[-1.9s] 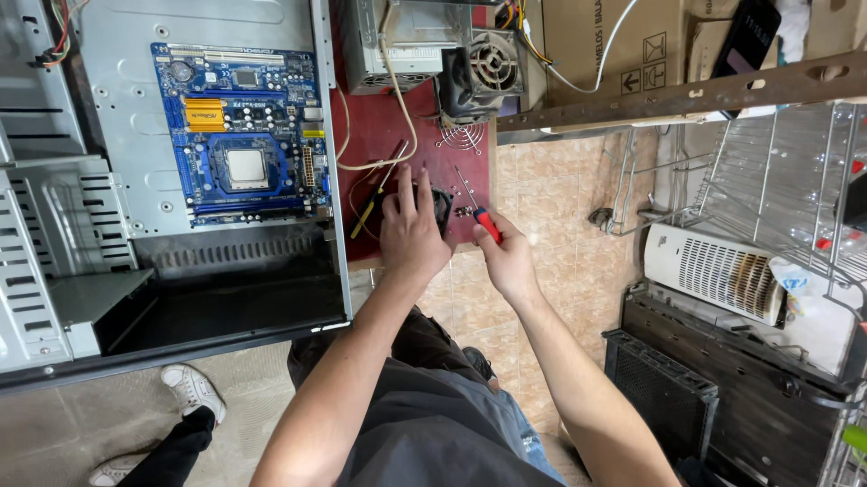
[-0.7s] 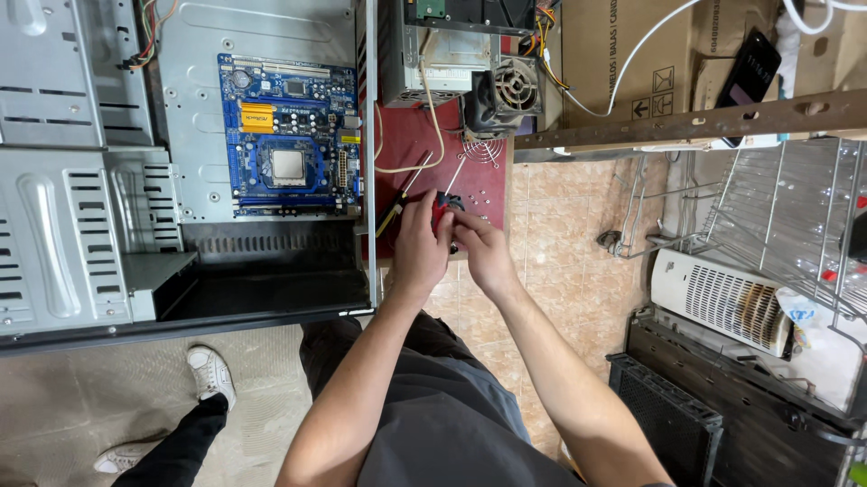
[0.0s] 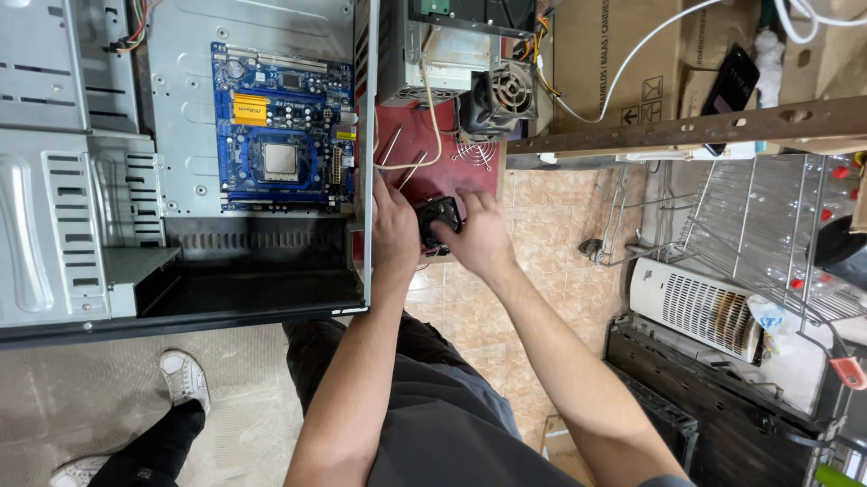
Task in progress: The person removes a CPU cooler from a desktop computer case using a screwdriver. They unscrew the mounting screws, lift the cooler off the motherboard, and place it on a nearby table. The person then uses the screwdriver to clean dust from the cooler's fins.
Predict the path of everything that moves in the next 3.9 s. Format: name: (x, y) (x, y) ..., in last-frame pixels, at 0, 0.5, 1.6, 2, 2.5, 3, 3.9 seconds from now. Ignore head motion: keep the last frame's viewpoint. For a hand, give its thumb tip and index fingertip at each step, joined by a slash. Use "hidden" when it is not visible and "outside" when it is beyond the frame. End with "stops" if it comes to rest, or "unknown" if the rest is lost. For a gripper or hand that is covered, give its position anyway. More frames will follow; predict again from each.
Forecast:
black CPU cooler with fan: (436, 221) (459, 218) stops
black and yellow screwdriver: (409, 174) hidden (506, 209) (500, 199) (480, 191) stops
left hand: (389, 190)/(388, 185) (458, 208)/(449, 191) (455, 241)/(444, 198) stops
right hand: (437, 227)/(456, 192) (455, 235)/(466, 199) (511, 230)/(512, 222) (509, 222)/(509, 214) (505, 215)/(494, 207) (509, 218)/(495, 207) (513, 219)/(511, 217)

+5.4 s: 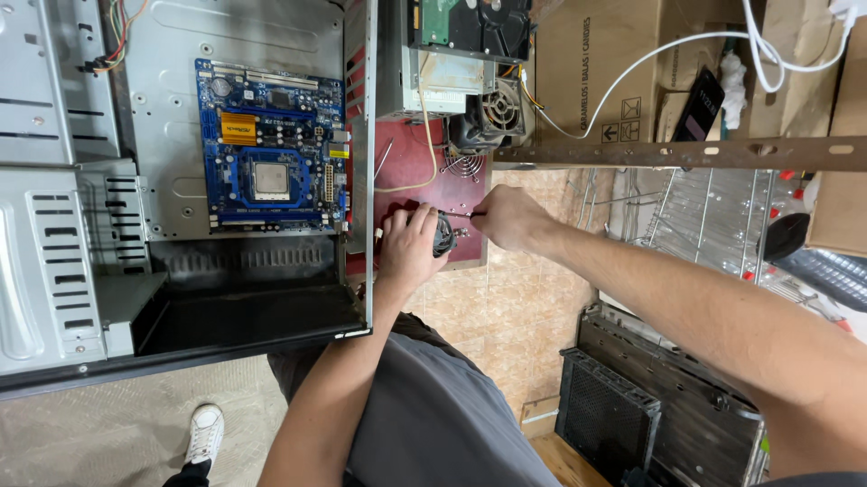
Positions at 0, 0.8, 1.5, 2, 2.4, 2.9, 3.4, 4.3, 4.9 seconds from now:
right hand: (474, 226)/(474, 226) (486, 214)/(502, 220) (483, 219)/(498, 218) (484, 221)/(488, 211) (487, 227)/(478, 219) (481, 238)/(482, 236) (503, 241)/(499, 239) (488, 246)/(489, 244) (481, 253)/(475, 251)

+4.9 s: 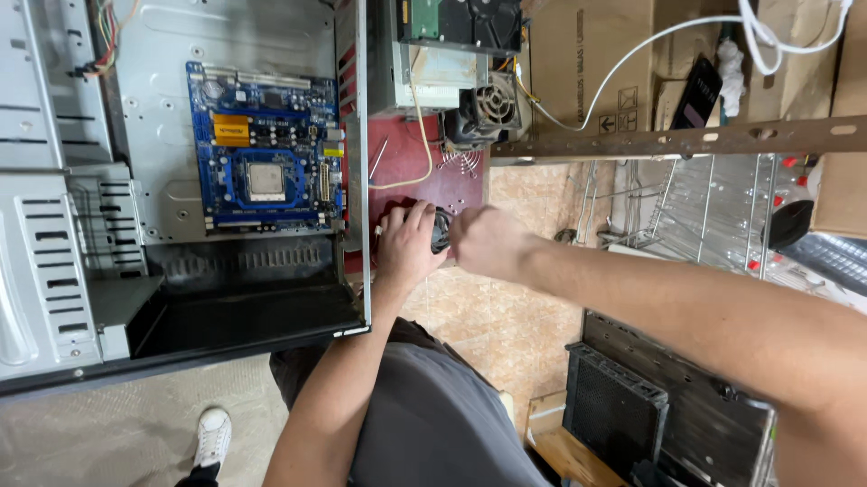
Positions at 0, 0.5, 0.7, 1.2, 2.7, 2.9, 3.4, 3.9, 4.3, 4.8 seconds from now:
black and yellow screwdriver: (462, 209) (461, 209) (456, 209) hidden (474, 221) (470, 219) (454, 212) (454, 213) (458, 217) (479, 211)
right hand: (481, 245)/(474, 243) (467, 213)/(471, 225) (463, 222)/(470, 228) (474, 244)/(484, 247) (481, 237)/(485, 244) (476, 235)/(481, 241) (484, 231)/(486, 238) (481, 230)/(484, 229) (486, 237)/(481, 230) (478, 217)/(477, 204)

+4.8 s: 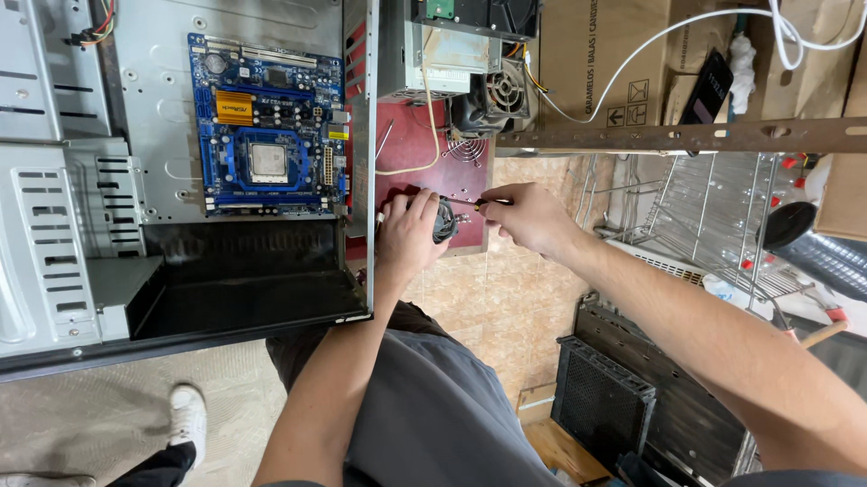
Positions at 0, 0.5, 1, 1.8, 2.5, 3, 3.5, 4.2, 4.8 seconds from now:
black CPU cooler with fan: (440, 219) (439, 220) (439, 223) (441, 222) (432, 226) (431, 222) (402, 217) (408, 217) (414, 225)
black and yellow screwdriver: (486, 202) (484, 203) (474, 211) (490, 216) (429, 232) (377, 215) (386, 205) (399, 200) (394, 208)
left hand: (443, 238)/(435, 195) (443, 238)/(436, 197) (443, 241)/(435, 198) (443, 239)/(436, 198) (450, 249)/(439, 224) (407, 242)/(405, 214) (413, 225)/(407, 218) (425, 217)/(422, 206) (425, 257)/(413, 199)
right hand: (485, 208)/(484, 194) (486, 212)/(482, 221) (479, 228)/(480, 238) (508, 232)/(489, 211) (445, 261)/(452, 240) (406, 241)/(461, 203) (381, 235)/(424, 198) (386, 236)/(432, 206) (414, 251)/(415, 239)

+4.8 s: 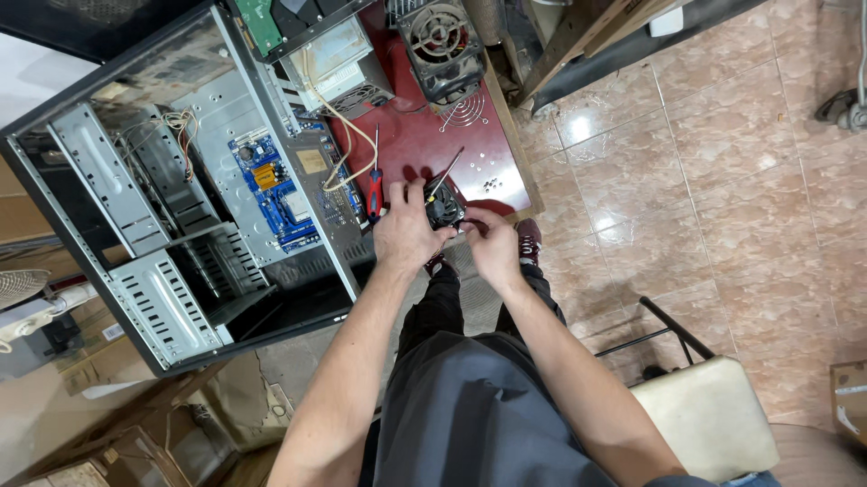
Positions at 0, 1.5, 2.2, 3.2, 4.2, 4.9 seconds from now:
black and yellow screwdriver: (432, 193) (399, 201) (409, 187) stops
left hand: (454, 235)/(423, 183) (421, 229)/(404, 197) (440, 237)/(421, 189) (431, 203)/(425, 193) (416, 203)/(414, 196) (423, 207)/(425, 199)
right hand: (462, 229)/(461, 216) (438, 234)/(460, 182) (436, 234)/(471, 190) (462, 200)/(466, 187) (453, 203)/(459, 195) (393, 192)/(392, 183)

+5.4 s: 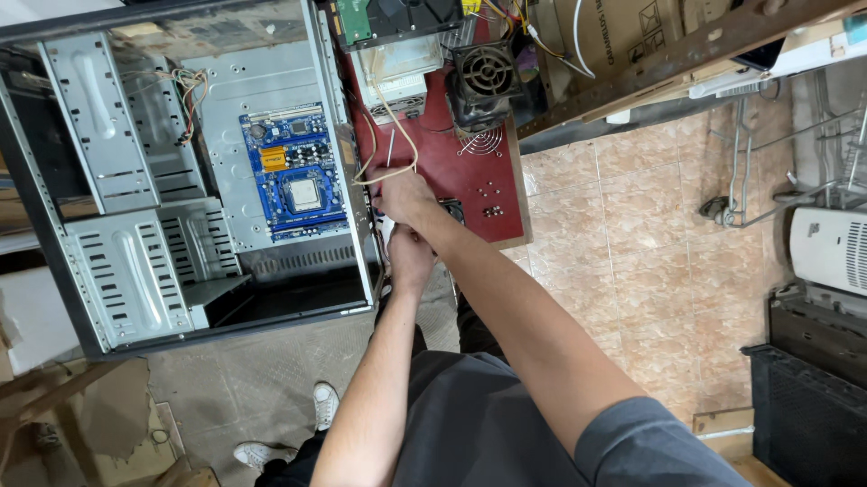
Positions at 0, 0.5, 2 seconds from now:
red-handled screwdriver: (383, 184) (453, 189) (481, 233)
left hand: (414, 224)/(418, 222) (422, 215)/(420, 214) (420, 208)/(422, 203)
right hand: (373, 204)/(374, 191) (458, 211)/(441, 188) (492, 231)/(491, 232)

